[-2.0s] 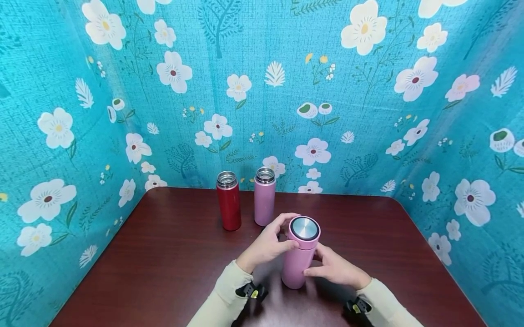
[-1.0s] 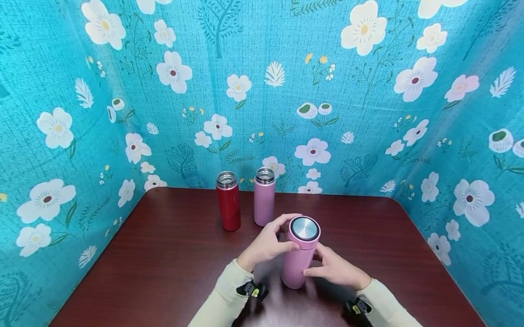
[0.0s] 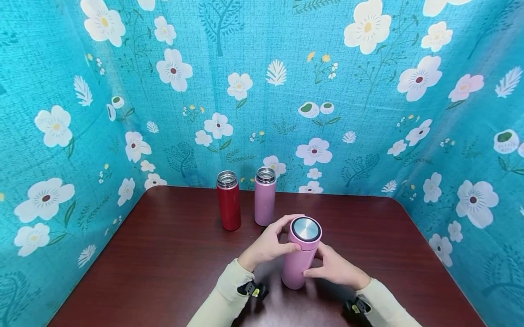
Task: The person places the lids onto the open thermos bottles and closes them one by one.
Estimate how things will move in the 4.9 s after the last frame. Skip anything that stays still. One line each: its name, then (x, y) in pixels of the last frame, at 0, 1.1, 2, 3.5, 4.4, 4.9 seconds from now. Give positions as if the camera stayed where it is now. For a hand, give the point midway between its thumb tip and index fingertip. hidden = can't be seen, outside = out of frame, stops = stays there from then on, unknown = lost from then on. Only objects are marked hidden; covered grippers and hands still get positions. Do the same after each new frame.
pink thermos bottle: (298, 264) (328, 251) (360, 220) (357, 212) stops
pink thermos lid with steel top: (305, 233) (340, 216) (373, 189) (369, 185) stops
left hand: (308, 231) (291, 247) (255, 249) (255, 241) (229, 200) (232, 190)
right hand: (304, 254) (332, 244) (368, 214) (369, 214) (331, 247) (315, 236)

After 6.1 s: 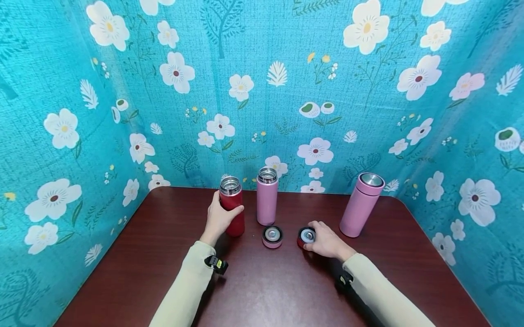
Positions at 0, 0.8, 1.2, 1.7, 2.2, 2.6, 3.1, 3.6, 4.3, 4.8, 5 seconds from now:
red thermos bottle: (233, 207) (246, 231) (261, 239) (277, 245) (285, 245) stops
red thermos lid with steel top: (307, 237) (319, 241) (323, 238) (323, 232) (322, 224) (321, 219) (320, 217) (319, 210) (295, 213) (288, 218) (288, 219)
left hand: (238, 197) (255, 220) (270, 229) (286, 235) (293, 236) (293, 237) (288, 234) stops
right hand: (311, 236) (322, 242) (325, 239) (328, 233) (326, 227) (324, 219) (326, 217) (327, 210) (304, 214) (296, 219) (296, 221)

